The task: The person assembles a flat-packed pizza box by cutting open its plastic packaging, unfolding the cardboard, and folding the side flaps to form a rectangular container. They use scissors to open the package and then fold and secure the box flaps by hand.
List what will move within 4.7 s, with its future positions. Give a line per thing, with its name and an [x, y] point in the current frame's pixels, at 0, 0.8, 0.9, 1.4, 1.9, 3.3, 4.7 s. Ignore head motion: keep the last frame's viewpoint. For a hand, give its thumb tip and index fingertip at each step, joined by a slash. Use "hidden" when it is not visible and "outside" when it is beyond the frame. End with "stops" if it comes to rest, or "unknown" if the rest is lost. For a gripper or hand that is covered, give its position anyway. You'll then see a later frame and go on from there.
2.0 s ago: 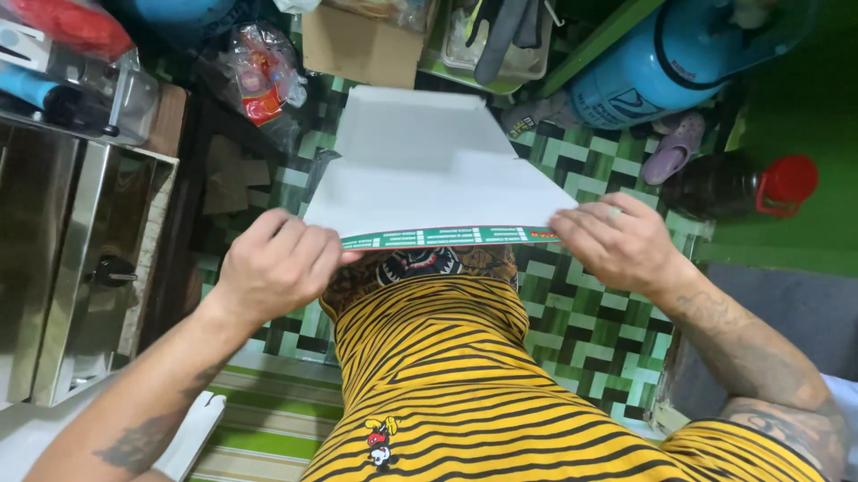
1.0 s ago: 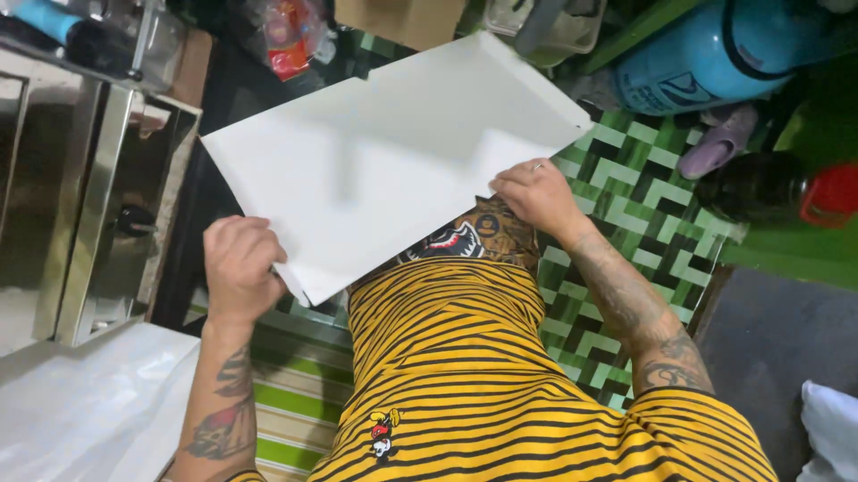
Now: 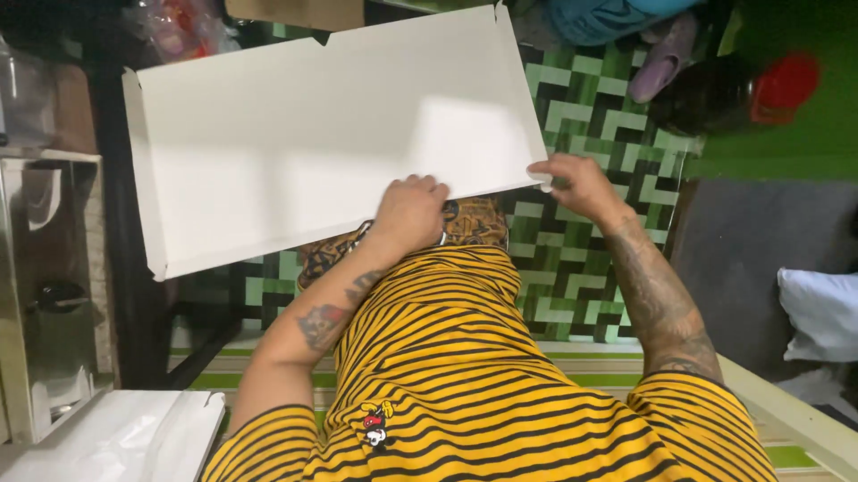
white cardboard pizza box: [338, 134] [311, 100] [315, 98] [320, 94] [316, 99] [312, 102] [300, 115]
left hand: [441, 211]/[442, 199] [469, 207]/[476, 201] stops
right hand: [551, 189]/[525, 169] [493, 200]/[493, 195] [491, 202]/[491, 196] [499, 210]/[500, 208] [505, 202]/[509, 203] [493, 209]/[490, 202] [485, 207]/[488, 199]

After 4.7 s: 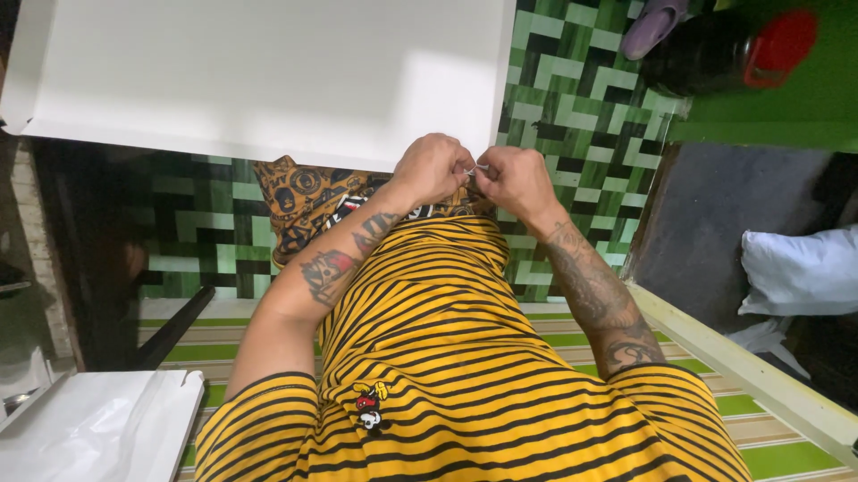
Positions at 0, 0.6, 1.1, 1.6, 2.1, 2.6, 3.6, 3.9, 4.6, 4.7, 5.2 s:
white cardboard pizza box: [265, 67] [262, 68] [265, 73] [265, 66] [264, 66] [263, 69] [254, 84] [258, 86] [256, 80] stops

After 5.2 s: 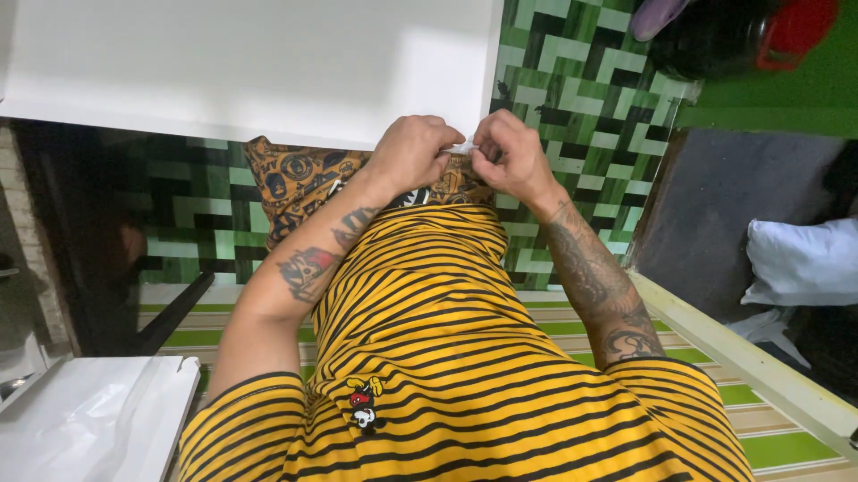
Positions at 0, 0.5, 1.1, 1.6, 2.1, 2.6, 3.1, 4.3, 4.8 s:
white cardboard pizza box: [248, 56] [251, 55] [275, 45] [295, 24] [273, 9] [276, 26] [263, 26] [245, 22] [236, 28]
left hand: [447, 154]/[458, 145] [446, 156]/[461, 148] [455, 179]/[448, 177] [427, 212]/[422, 208] [397, 218]/[399, 214] [452, 182]/[439, 165] [475, 96]/[485, 59] [462, 108]/[475, 76] [460, 101]/[463, 82]
right hand: [472, 148]/[476, 146] [469, 150]/[477, 146] [464, 179]/[474, 174] [445, 215]/[448, 206] [538, 89]/[534, 54] [537, 87]/[528, 52] [496, 120]/[491, 103] [477, 109]/[471, 92] [468, 112]/[463, 97]

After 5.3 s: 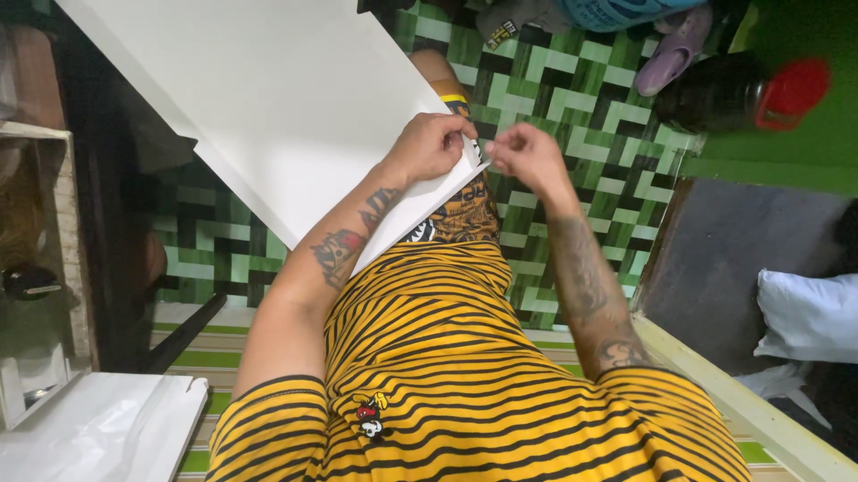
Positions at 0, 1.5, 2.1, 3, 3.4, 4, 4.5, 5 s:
white cardboard pizza box: [279, 80] [330, 139] [312, 132] [312, 130] [330, 143] [376, 150] [354, 156] [377, 153]
left hand: [461, 141]/[475, 138] [531, 102]/[547, 101] [505, 87]/[532, 74] [525, 88]/[518, 91] [484, 74]/[479, 74] [176, 168]/[142, 157] [165, 205]/[135, 144] [175, 184]/[134, 133]
right hand: [485, 156]/[489, 144] [574, 121]/[565, 109] [554, 103]/[535, 77] [541, 96]/[540, 94] [554, 85]/[547, 79] [557, 15]/[559, 7] [465, 108]/[499, 48] [385, 257]/[364, 261]

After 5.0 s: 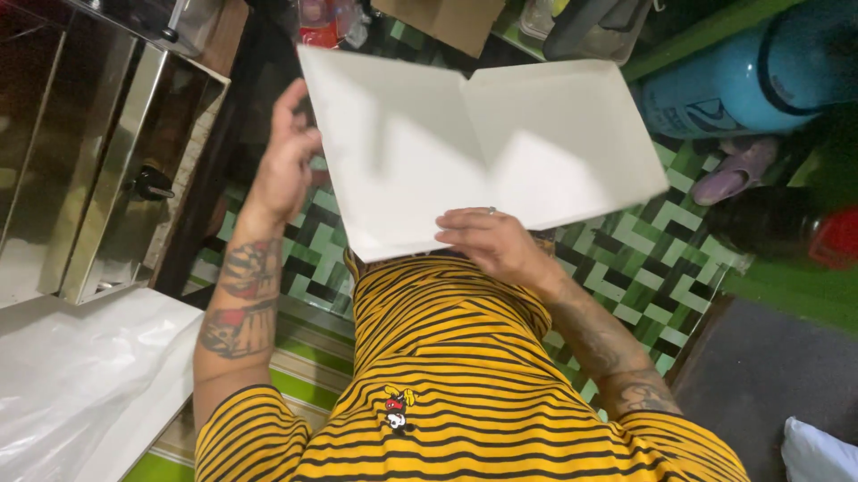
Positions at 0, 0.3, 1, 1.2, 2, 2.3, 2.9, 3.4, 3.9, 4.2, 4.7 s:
white cardboard pizza box: [480, 154] [487, 156] [566, 187] [603, 160] [435, 180] [430, 163] stops
left hand: [312, 130]/[294, 84] [322, 160]/[330, 132] [383, 231]/[379, 226] [360, 228]/[351, 210] [459, 321]/[455, 296] [516, 281]/[512, 273] [538, 254]/[525, 269] [527, 289]/[525, 269] [542, 274]/[543, 265] [543, 271]/[551, 268] [544, 267]/[538, 267]
right hand: [455, 247]/[438, 244] [528, 235]/[519, 238] [688, 206]/[673, 192] [751, 129]/[733, 131] [573, 255]/[563, 218] [561, 260]/[558, 238] [525, 296]/[532, 282] [537, 294]/[531, 285] [536, 297]/[535, 285] [552, 298]/[564, 286] [538, 293]/[554, 277]

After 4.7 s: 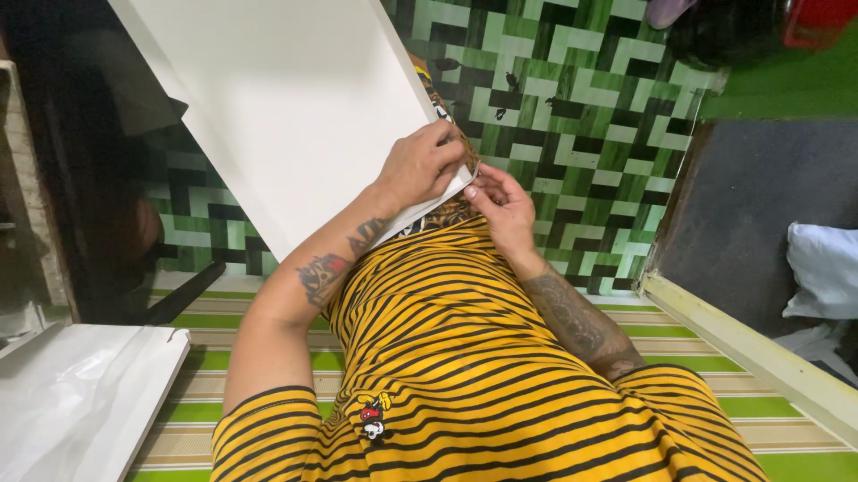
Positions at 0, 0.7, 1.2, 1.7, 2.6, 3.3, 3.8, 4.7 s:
white cardboard pizza box: [288, 80] [290, 84] [288, 85] [283, 86] [298, 96] [298, 96] [297, 101] [331, 95]
left hand: [461, 160]/[454, 162] [459, 160]/[452, 162] [456, 161]/[453, 165] [453, 151]/[457, 153] [455, 150]/[457, 151] [455, 160]/[460, 158] [427, 151]/[433, 137] [407, 212]/[405, 207]
right hand: [467, 191]/[481, 167] [470, 192]/[473, 174] [465, 189]/[468, 171] [461, 181]/[468, 169] [469, 176]/[473, 170] [465, 174]/[467, 169] [476, 149]/[476, 146] [421, 218]/[420, 212]

